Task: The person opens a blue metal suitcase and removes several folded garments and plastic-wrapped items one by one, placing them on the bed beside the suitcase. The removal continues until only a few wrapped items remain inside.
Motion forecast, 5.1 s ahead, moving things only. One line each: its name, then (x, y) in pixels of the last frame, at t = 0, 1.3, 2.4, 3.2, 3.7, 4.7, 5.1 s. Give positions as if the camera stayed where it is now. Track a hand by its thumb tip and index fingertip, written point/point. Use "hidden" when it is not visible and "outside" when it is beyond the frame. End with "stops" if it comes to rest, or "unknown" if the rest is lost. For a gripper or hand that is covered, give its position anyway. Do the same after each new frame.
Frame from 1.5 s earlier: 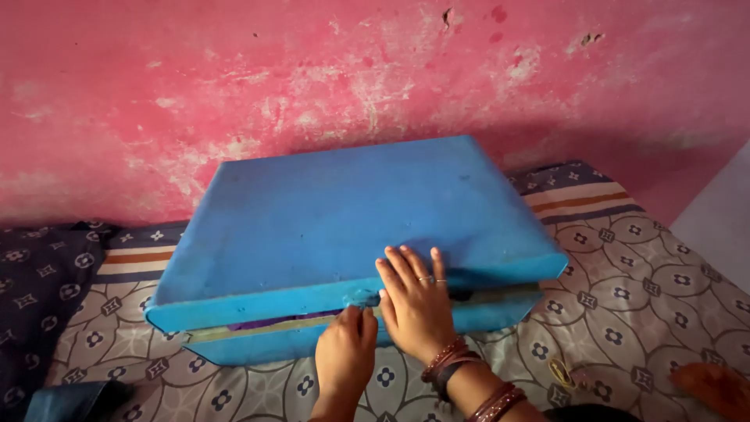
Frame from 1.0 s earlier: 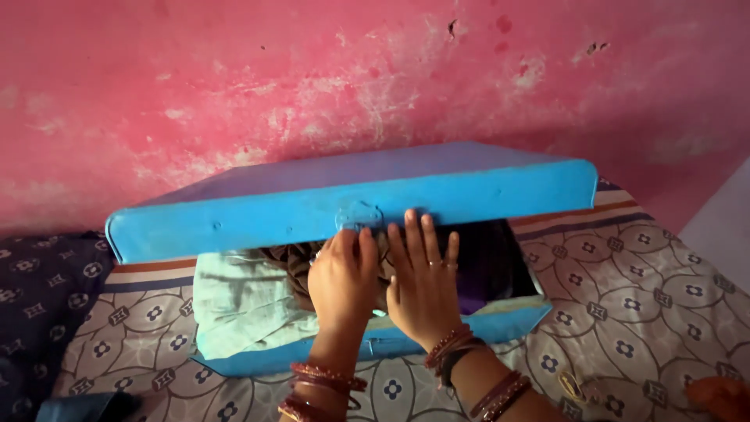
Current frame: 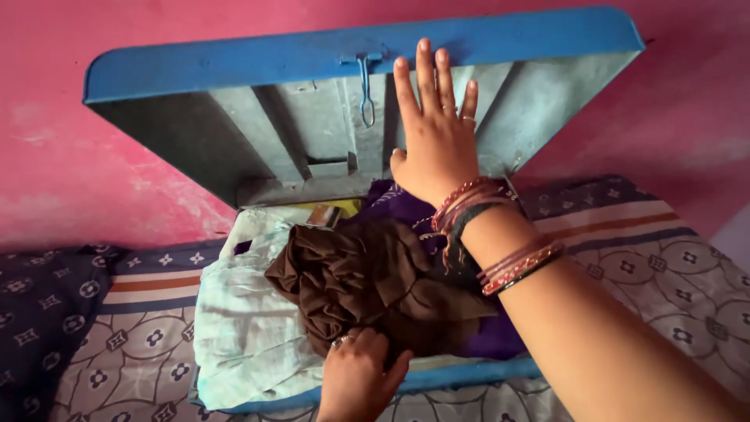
blue metal suitcase lid: (366, 111) (360, 117) (361, 123) (354, 103) (348, 99) (352, 108) (352, 108)
small orange-brown box: (323, 216) (323, 216) (323, 216) (323, 216) (323, 216) (309, 231) (323, 216)
left hand: (407, 357)/(381, 360) (364, 374)/(369, 369) (384, 306)/(363, 273) (385, 307)/(362, 266) (381, 310)/(358, 267) (373, 320)/(353, 272) (376, 318)/(354, 278)
right hand: (401, 153)/(402, 58) (400, 158)/(397, 63) (439, 138)/(437, 65) (421, 164)/(419, 98) (418, 156)/(417, 96) (319, 235)/(311, 217) (319, 240)/(311, 237)

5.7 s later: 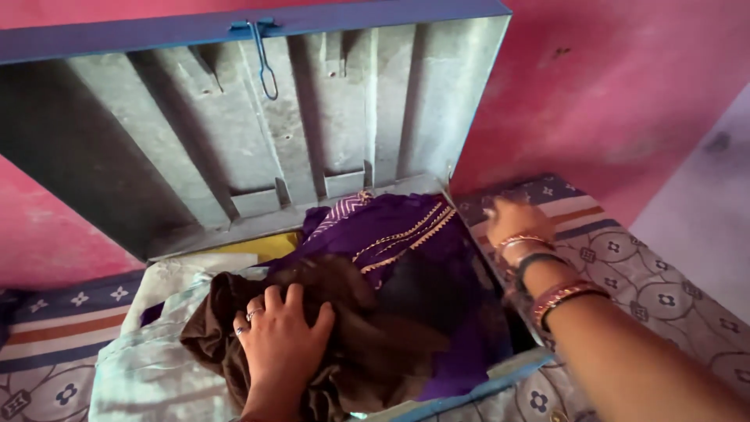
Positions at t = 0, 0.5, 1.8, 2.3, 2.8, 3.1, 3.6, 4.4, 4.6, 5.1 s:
small orange-brown box: (396, 272) (527, 302) stops
brown garment: (322, 334) (322, 334) (277, 350) (235, 353) (246, 310) (229, 323) (239, 346) outside outside outside
left hand: (327, 308)/(295, 291) (322, 321)/(295, 288) (237, 346)/(219, 342) (166, 314)/(174, 308) (286, 369)/(214, 333) (189, 323)/(189, 299) (175, 321)/(151, 295) outside outside (87, 378)/outside
right hand: (491, 213)/(497, 211) (385, 234)/(390, 222) (300, 312)/(290, 295) (274, 360)/(276, 294) (281, 236)/(273, 221) (256, 257)/(248, 237) (267, 303)/(255, 291) (138, 330)/(141, 267) (146, 354)/(142, 296) (193, 363)/(192, 313)

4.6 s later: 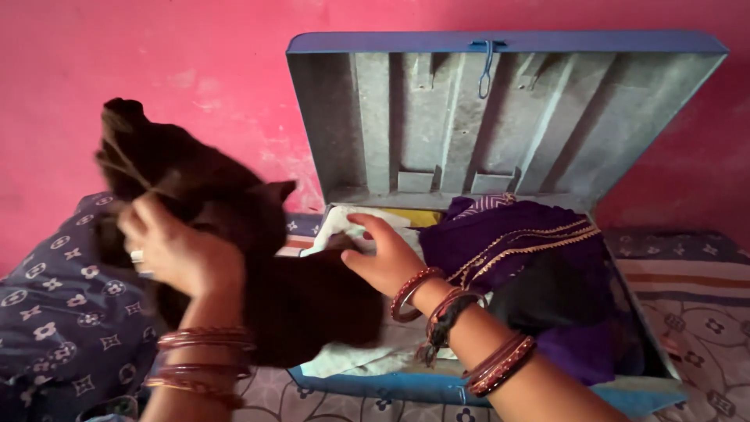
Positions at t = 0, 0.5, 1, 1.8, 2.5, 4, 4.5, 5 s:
brown garment: (223, 234) (169, 358) stops
pale mint tie-dye garment: (381, 328) (381, 328) (367, 289) (367, 292) (384, 266) (379, 270) (405, 266) (429, 242)
left hand: (197, 225)/(159, 202) (299, 262)/(251, 227) (394, 321)/(358, 291) (351, 304)/(304, 293) (358, 232)/(340, 226) (363, 271)/(341, 256) (356, 301)/(335, 269) (404, 261)/(389, 249)
right hand: (348, 255)/(351, 217) (363, 278)/(367, 244) (396, 305)/(425, 280) (391, 327)/(425, 285) (408, 293)/(413, 280) (407, 290)/(398, 271) (460, 241)/(441, 243) (466, 172)/(440, 155)

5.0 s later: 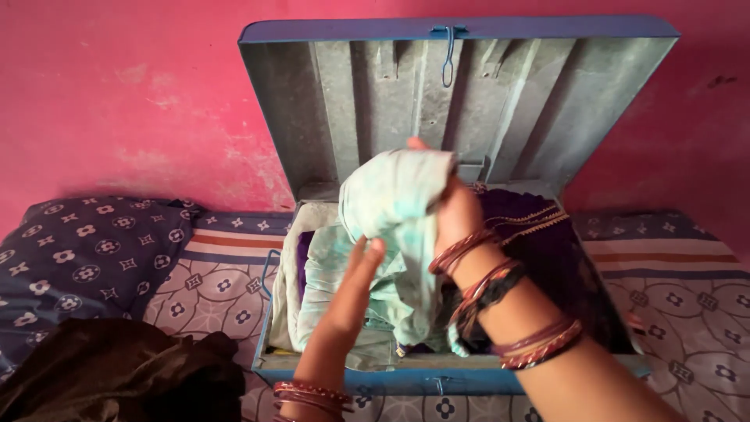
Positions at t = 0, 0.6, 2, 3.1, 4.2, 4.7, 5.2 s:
pale mint tie-dye garment: (393, 229) (349, 282) (413, 172) (362, 167) (407, 200) (439, 144) (368, 236)
left hand: (376, 250)/(363, 240) (397, 276)/(402, 270) (281, 202)/(275, 197) (244, 120)/(238, 103) (343, 224)/(344, 227) (346, 186)/(407, 160) (329, 268)/(366, 264)
right hand: (435, 157)/(407, 141) (366, 244)/(329, 210) (486, 74)/(512, 56) (470, 118)/(473, 130) (462, 97)/(448, 105) (502, 17)/(472, 19) (379, 124)/(364, 128)

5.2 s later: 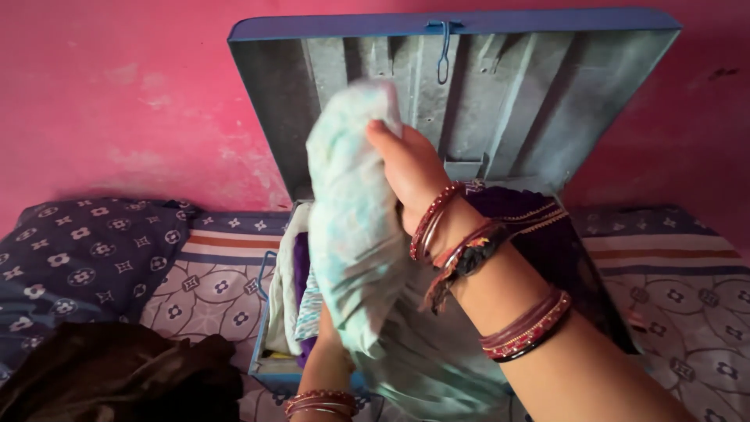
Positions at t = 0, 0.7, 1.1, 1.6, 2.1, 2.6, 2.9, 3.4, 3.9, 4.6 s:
pale mint tie-dye garment: (363, 240) (343, 283) (350, 287) (378, 261) (317, 256) (221, 237) (151, 265) (132, 271) (192, 327) (192, 327)
purple garment with gold trim: (516, 217) (516, 217) (516, 217) (516, 217) (516, 217) (516, 217) (516, 217) (516, 217) (516, 217) (457, 213)
left hand: (325, 272)/(363, 267) (245, 281)/(291, 252) (324, 264)/(319, 255) (315, 238)/(346, 220) (298, 239)/(316, 226) (220, 240)/(236, 211) (149, 259)/(161, 235) (112, 293)/(127, 278) (275, 255)/(251, 262) (419, 262)/(408, 259)
right hand: (372, 127)/(357, 131) (412, 243)/(414, 252) (341, 234)/(364, 221) (381, 236)/(377, 218) (311, 270)/(299, 201) (271, 249)/(283, 204) (229, 264)/(243, 230) (207, 307)/(217, 262) (313, 278)/(326, 245) (426, 262)/(436, 224)

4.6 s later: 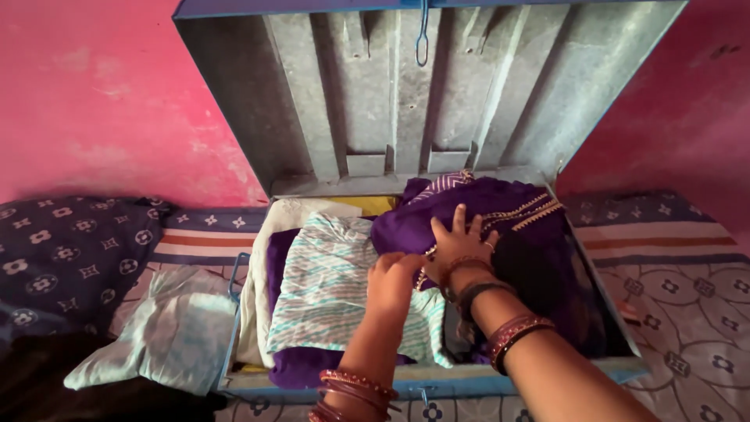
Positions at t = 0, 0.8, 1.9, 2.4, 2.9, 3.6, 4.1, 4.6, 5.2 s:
purple garment with gold trim: (463, 223) (445, 213) (361, 279) (357, 300) (372, 311) (366, 305) (354, 280) (342, 276) (148, 249)
left hand: (415, 263)/(404, 258) (379, 239)/(375, 247) (322, 275)/(322, 265) (287, 272)/(269, 290) (367, 281)/(364, 279) (325, 273)/(345, 272) (306, 261)/(329, 251) (336, 284)/(317, 255) (145, 243)/(93, 245)
right hand: (423, 261)/(433, 219) (435, 175)/(435, 178) (399, 231)/(388, 239) (387, 238)/(378, 241) (375, 284)/(381, 248) (382, 260)/(392, 258) (388, 237)/(367, 249) (353, 245)/(369, 206) (310, 266)/(323, 222)

